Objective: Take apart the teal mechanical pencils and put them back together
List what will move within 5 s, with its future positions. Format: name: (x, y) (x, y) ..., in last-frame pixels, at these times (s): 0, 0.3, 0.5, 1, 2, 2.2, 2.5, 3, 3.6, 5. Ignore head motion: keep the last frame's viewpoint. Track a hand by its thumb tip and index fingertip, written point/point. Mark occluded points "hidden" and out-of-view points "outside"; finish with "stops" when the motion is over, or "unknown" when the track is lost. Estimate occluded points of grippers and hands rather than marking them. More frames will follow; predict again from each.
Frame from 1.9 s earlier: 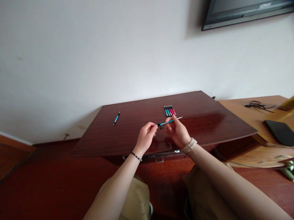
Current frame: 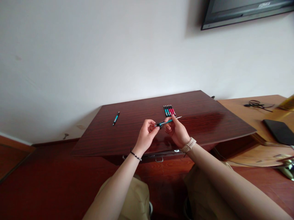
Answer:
teal mechanical pencil: (168, 122) (168, 121) (168, 122) (168, 122) (170, 123) (170, 123) (169, 123) (167, 124) (161, 127) (171, 124)
left hand: (159, 127)/(155, 125) (157, 124)/(156, 130) (156, 124)/(156, 130) (158, 127)/(157, 131) (163, 129)/(167, 125) (163, 128)/(165, 126) (162, 129)/(164, 127) (159, 131)/(161, 128) (153, 132)/(153, 131) (161, 131)/(163, 128)
right hand: (173, 113)/(167, 122) (173, 113)/(167, 122) (173, 113)/(167, 122) (174, 112)/(168, 122) (171, 116)/(171, 121) (171, 116)/(171, 121) (171, 116)/(170, 121) (170, 115)/(167, 123) (164, 121)/(158, 129) (176, 113)/(169, 124)

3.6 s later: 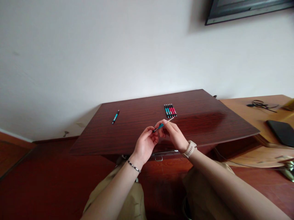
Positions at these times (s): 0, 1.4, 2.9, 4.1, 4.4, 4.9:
teal mechanical pencil: (161, 126) (171, 124) (156, 118) (148, 117) (148, 118) (156, 121)
left hand: (153, 131)/(153, 130) (160, 130)/(163, 127) (155, 126)/(159, 126) (149, 122)/(152, 124) (148, 123)/(152, 124) (154, 126)/(158, 129)
right hand: (164, 120)/(157, 129) (177, 112)/(169, 124) (168, 118)/(164, 116) (155, 122)/(155, 124) (156, 121)/(155, 122) (167, 113)/(167, 114)

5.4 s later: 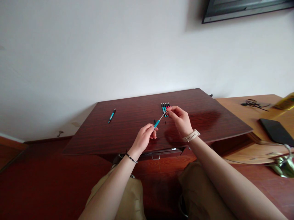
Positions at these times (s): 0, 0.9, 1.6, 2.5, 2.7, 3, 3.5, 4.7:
teal mechanical pencil: (158, 122) (158, 123) (158, 124) (155, 120) (151, 118) stops
left hand: (155, 126)/(158, 131) (155, 127)/(158, 131) (155, 127)/(157, 131) (152, 124)/(156, 128) (150, 123)/(153, 125) stops
right hand: (168, 112)/(168, 111) (168, 112)/(168, 111) (167, 114)/(167, 115) (170, 114)/(168, 111) (175, 111)/(173, 112) (171, 112)/(171, 114) (156, 127)/(152, 124) (154, 127)/(152, 128)

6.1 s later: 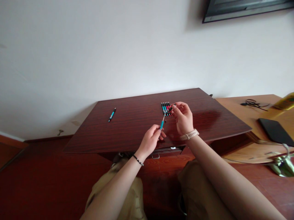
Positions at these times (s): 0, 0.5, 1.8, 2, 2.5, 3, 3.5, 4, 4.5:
teal mechanical pencil: (162, 124) (163, 124) (161, 122) (161, 122) (160, 122) (154, 122) (158, 117) stops
black pencil grip section: (170, 109) (169, 111) (163, 116) (163, 116) (163, 115) (160, 117) (163, 113) (162, 114) (165, 112)
left hand: (162, 130)/(164, 131) (162, 131)/(164, 132) (160, 128)/(162, 129) (160, 128)/(162, 129) (159, 126)/(161, 126) (157, 125)/(156, 122) (153, 122)/(153, 122) (153, 122)/(153, 122) (149, 120)/(151, 125)
right hand: (173, 107)/(177, 106) (171, 108)/(175, 106) (163, 114)/(167, 108) (163, 114)/(165, 109) (165, 113)/(163, 111) (163, 114)/(160, 117) (166, 111)/(163, 113) (164, 112)/(162, 115) (168, 110)/(165, 111)

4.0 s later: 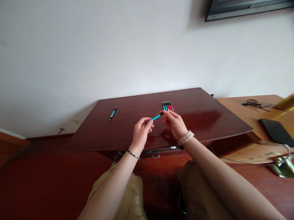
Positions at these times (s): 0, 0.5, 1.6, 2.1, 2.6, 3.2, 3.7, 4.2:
left hand: (153, 121)/(153, 121) (148, 119)/(151, 124) (148, 119)/(147, 125) stops

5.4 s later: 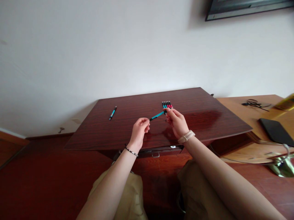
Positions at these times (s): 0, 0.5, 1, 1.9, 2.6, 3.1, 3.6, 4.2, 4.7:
left hand: (150, 121)/(149, 123) (150, 120)/(149, 123) (149, 119)/(151, 124) (149, 120)/(150, 123) (149, 119)/(150, 122) (145, 116)/(149, 116) (143, 115)/(149, 114) (143, 116)/(148, 115) (147, 118)/(148, 118)

